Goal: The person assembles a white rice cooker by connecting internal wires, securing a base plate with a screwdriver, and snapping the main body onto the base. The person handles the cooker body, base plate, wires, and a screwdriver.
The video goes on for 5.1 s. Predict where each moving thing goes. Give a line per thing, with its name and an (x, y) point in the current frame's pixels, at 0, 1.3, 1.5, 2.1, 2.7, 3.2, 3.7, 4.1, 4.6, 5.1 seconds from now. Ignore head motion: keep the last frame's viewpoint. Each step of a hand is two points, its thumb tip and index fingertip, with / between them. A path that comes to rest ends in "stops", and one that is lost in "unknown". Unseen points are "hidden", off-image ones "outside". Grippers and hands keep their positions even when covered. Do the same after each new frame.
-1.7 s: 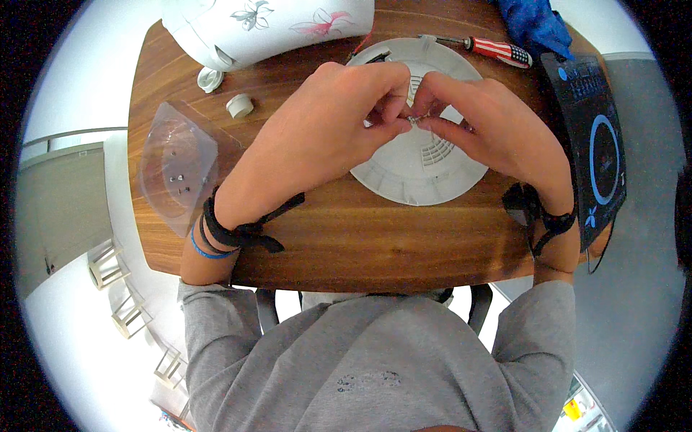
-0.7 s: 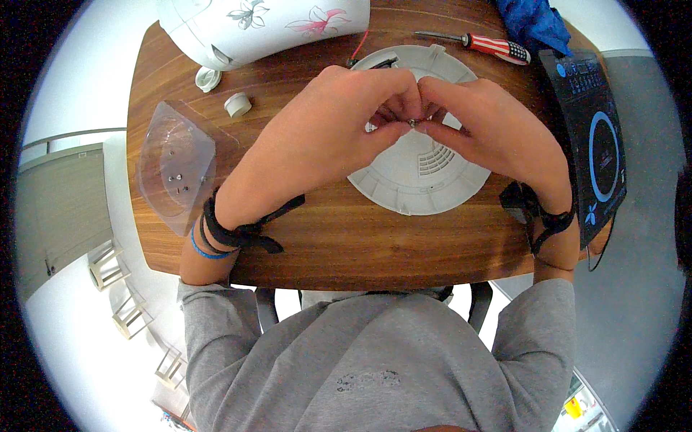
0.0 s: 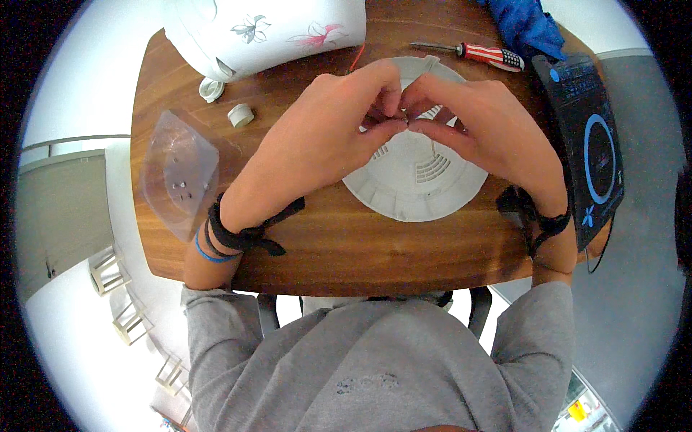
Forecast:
white rice cooker body: (265, 32) (253, 12) (259, 11) (261, 17) (262, 14) (260, 14) (256, 18) (259, 11) (248, 10) (249, 7)
yellow wire: hidden (408, 115) (411, 115) (415, 128) (415, 131) (414, 132) (414, 132) (411, 130) (414, 128) (415, 117)
left hand: (395, 131)/(382, 104) (337, 84)/(329, 51) (315, 80)/(294, 61) (274, 94)/(255, 98) (318, 55)/(310, 52) (305, 61)/(303, 58) (310, 80)/(290, 90) (308, 61)/(287, 63) (357, 59)/outside (342, 50)/(343, 1)
right hand: (416, 132)/(412, 108) (436, 117)/(429, 109) (441, 114)/(433, 105) (453, 124)/(445, 112) (451, 127)/(443, 117) (450, 129)/(444, 118) (450, 127)/(444, 118) (454, 120)/(444, 111) (453, 114)/(443, 104) (448, 98)/(439, 87)

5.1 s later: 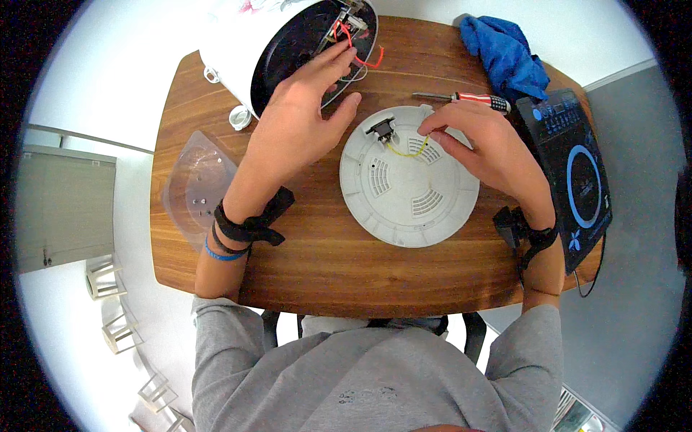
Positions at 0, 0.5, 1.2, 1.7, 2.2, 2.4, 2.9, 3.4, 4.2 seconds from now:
white rice cooker body: (283, 52) (287, 55) (304, 53) (306, 54) (305, 49) (307, 51) (307, 50) (314, 50) (318, 52)
round white base plate: (410, 176) (410, 176) (412, 171) (408, 171) (394, 163) stops
yellow wire: (409, 154) (409, 153) (409, 141) (396, 131) (370, 116) (366, 117) (366, 115) (366, 116) (387, 125)
left hand: (352, 96)/(355, 54) (352, 93)/(359, 57) (354, 91)/(352, 78) (353, 95)/(349, 78) (344, 86)/(347, 56) (349, 84)/(351, 58) (354, 79)/(352, 55) (357, 79)/(353, 60) (343, 111)/(325, 99)
right hand: (436, 139)/(429, 129) (433, 134)/(426, 125) (428, 117)/(420, 109) (412, 117)/(402, 104) (377, 96)/(370, 83) (372, 94)/(367, 81) (374, 85)/(393, 70) (376, 83)/(393, 63) (414, 98)/(410, 83)

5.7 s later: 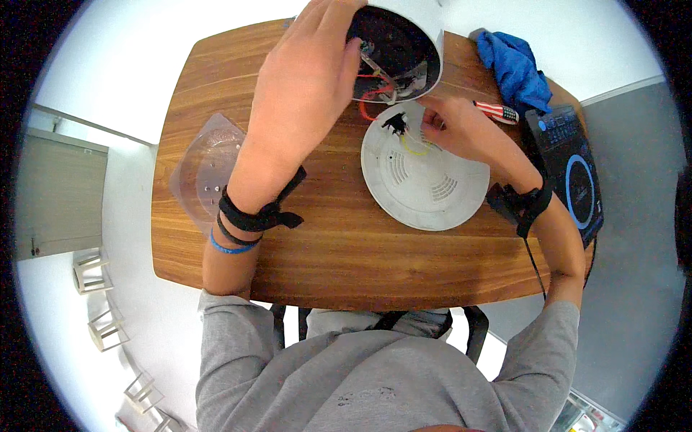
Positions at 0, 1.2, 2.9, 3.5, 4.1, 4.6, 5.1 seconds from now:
yellow wire: (415, 151) (415, 151) (418, 137) stops
left hand: (353, 38)/outside (360, 51)/(354, 10) (396, 97)/(404, 85) (395, 93)/(400, 84) (394, 94)/(395, 83) (388, 97)/(393, 94) (354, 75)/(368, 74)
right hand: (428, 128)/(416, 107) (429, 127)/(420, 112) (414, 106)/(416, 98) (410, 105)/(415, 94) stops

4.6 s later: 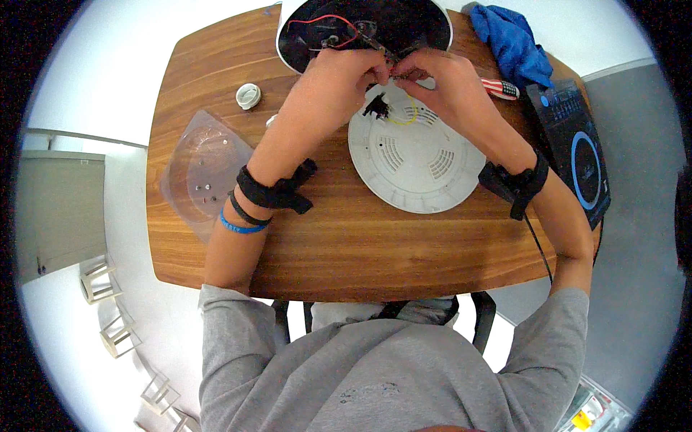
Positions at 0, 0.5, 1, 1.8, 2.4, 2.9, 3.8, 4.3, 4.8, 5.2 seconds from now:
red and white screwdriver: (492, 86) (492, 86) (492, 86) (492, 86) (492, 86) (492, 86) (492, 86) (479, 85) (477, 82) (487, 103)
left hand: (378, 79)/(382, 75) (338, 58)/(353, 56) (375, 71)/(377, 59) (390, 85)/(385, 78) (392, 81)/(394, 71) (386, 74)/(393, 72) (393, 85)/(393, 76) stops
right hand: (404, 84)/(400, 70) (402, 83)/(403, 72) (402, 84)/(402, 74) (402, 83)/(403, 75) (403, 84)/(405, 73) (402, 85)/(404, 75) (410, 90)/(407, 79) (485, 90)/(484, 76) (488, 86)/(483, 71) (482, 107)/(494, 100)

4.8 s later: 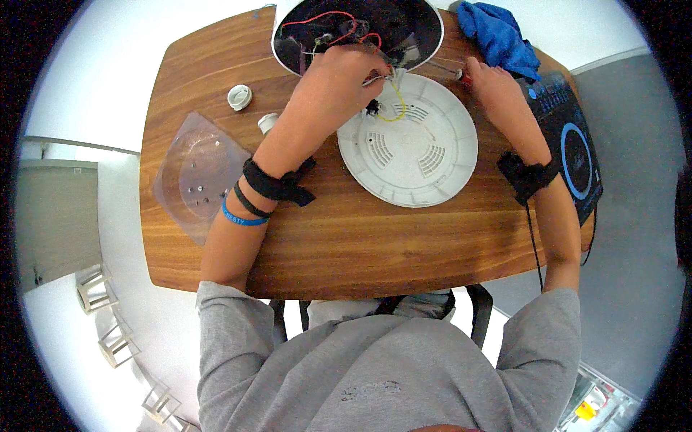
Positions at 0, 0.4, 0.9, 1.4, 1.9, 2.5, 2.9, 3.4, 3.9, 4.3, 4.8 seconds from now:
red and white screwdriver: (464, 77) (474, 96) (458, 116) (441, 114) (435, 113) (434, 115) (435, 116) (436, 122) (436, 114) stops
right hand: (476, 80)/(470, 66) (470, 101)/(482, 94) (457, 122)/(470, 108) (437, 123)/(449, 110) (431, 124)/(443, 114) (427, 128)/(439, 117) (425, 127)/(437, 115) (418, 140)/(425, 119) (440, 165)/(423, 127) stops

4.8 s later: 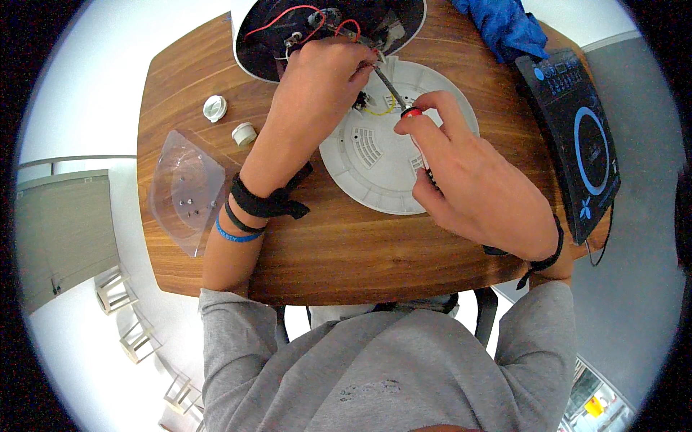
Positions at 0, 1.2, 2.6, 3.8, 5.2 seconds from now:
red and white screwdriver: (412, 114) (411, 124) (422, 111) (423, 102) (423, 108)
right hand: (428, 170)/(403, 131) (424, 194)/(412, 153) (444, 160)/(430, 116) (443, 132)/(443, 115) (431, 135)/(445, 120)

